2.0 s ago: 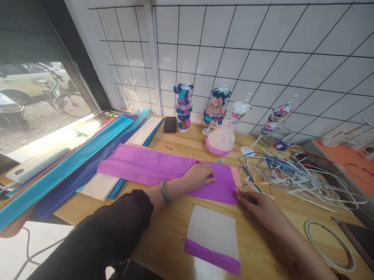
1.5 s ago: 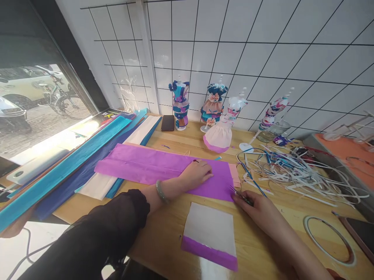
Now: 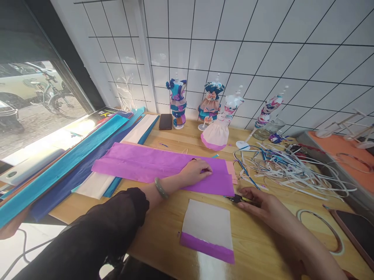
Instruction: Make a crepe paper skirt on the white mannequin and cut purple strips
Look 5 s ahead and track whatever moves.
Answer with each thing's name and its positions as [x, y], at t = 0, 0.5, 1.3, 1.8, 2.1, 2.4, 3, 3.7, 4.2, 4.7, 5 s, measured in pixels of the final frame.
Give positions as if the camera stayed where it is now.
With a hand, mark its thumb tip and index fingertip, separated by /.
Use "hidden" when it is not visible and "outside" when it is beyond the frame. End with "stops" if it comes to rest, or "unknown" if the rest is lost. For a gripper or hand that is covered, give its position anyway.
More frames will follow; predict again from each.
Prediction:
small black thread snips: [236, 199] [236, 199] [236, 200] [235, 200] [235, 200] [234, 200] [231, 199] [228, 199] [226, 198] [224, 199] [222, 198]
left hand: [211, 174]/[211, 175] [215, 180]/[219, 176] [217, 185]/[220, 181] [217, 184]/[220, 181] [217, 185]/[220, 181] [216, 185]/[220, 181] [217, 187]/[220, 181] [218, 192]/[220, 181] [219, 188]/[220, 182] stops
right hand: [239, 204]/[236, 197] [239, 203]/[237, 199] [238, 204]/[235, 197] [238, 204]/[234, 200] [238, 203]/[235, 202] [237, 204]/[234, 202] [233, 203]/[231, 201] [231, 202]/[230, 200] [227, 202]/[230, 201] [228, 203]/[227, 202] [225, 202]/[223, 199]

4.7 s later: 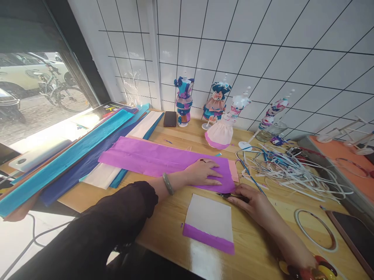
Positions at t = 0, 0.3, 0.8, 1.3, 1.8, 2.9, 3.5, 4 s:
small black thread snips: [226, 195] [224, 195] [221, 194] [219, 194] [217, 193] [225, 193] [218, 192] [214, 191]
left hand: [221, 186]/[222, 179] [221, 185]/[222, 179] [222, 185]/[222, 180] [222, 184]/[222, 180] [221, 183]/[223, 179] [218, 181]/[222, 173] [200, 180]/[206, 172] [200, 179]/[206, 172]
right hand: [229, 199]/[228, 198] [226, 198]/[224, 195] [223, 197]/[222, 195] [222, 197]/[221, 194] [218, 195]/[218, 194] [230, 198]/[227, 194] [222, 196]/[224, 194] [217, 195]/[218, 192]

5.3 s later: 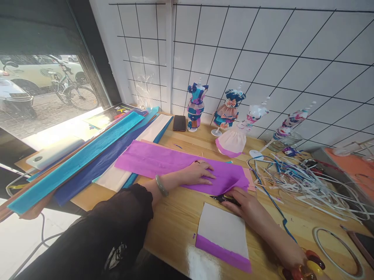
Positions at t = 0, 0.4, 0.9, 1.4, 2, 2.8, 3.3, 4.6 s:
small black thread snips: [221, 198] [220, 198] [216, 197] [215, 197] [211, 195] [207, 195] [205, 195] [196, 192]
right hand: [224, 202]/[224, 199] [224, 202]/[224, 200] [219, 201]/[219, 198] [219, 201]/[220, 200] [214, 200]/[215, 199] [209, 199]/[210, 197] [206, 197]/[208, 197] [198, 194]/[200, 193]

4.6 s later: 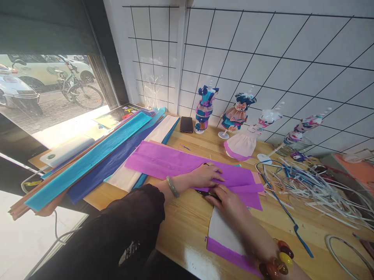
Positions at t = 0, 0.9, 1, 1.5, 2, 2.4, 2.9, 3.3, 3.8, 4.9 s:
small black thread snips: [206, 194] [201, 193] [200, 193] [200, 193] [200, 194] [200, 194] [193, 191] [193, 191] [190, 189] [186, 188]
left hand: [219, 185]/[224, 183] [195, 184]/[200, 175] stops
right hand: [208, 196]/[209, 195] [203, 196]/[205, 195] [202, 195]/[204, 195] [202, 195]/[204, 196] [203, 197]/[205, 197] [202, 197]/[205, 196] [195, 194]/[197, 192] [195, 194]/[198, 193] [191, 192]/[193, 190] [186, 190]/[189, 189]

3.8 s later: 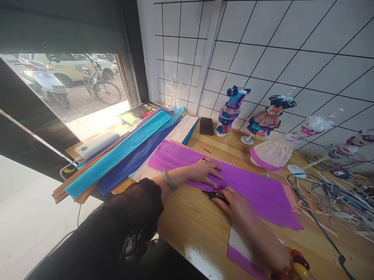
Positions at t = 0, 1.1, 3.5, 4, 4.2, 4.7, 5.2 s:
long purple crepe paper sheet: [216, 177] [216, 177] [217, 178] [225, 182] [244, 188] [247, 189] [244, 187]
small black thread snips: [212, 194] [208, 193] [296, 195] [285, 200] [280, 202] [268, 208] [246, 215]
left hand: [218, 190]/[223, 181] [216, 188]/[222, 182] [219, 191]/[223, 180] [219, 189]/[224, 178] [219, 189]/[224, 178] [226, 192]/[229, 176] [225, 184]/[222, 181]
right hand: [214, 198]/[215, 196] [209, 195]/[211, 194] [288, 195]/[301, 209] unknown

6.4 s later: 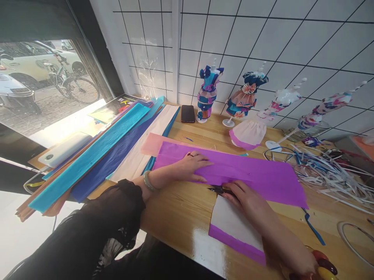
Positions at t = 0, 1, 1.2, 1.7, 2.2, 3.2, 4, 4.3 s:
small black thread snips: [219, 190] [215, 188] [214, 188] [208, 186] [208, 186] [203, 185] [197, 185] [197, 185]
left hand: [207, 182]/[213, 164] [205, 181]/[211, 174] [205, 181]/[211, 174] [206, 181]/[211, 174] [206, 182]/[211, 174] [203, 179]/[208, 171] [201, 181]/[205, 174] [201, 181]/[205, 174]
right hand: [225, 194]/[222, 189] [219, 192]/[219, 188] [220, 192]/[220, 189] [213, 189]/[214, 186] [212, 190]/[213, 188] [206, 188]/[209, 187] [200, 187]/[203, 185] [200, 188]/[203, 186]

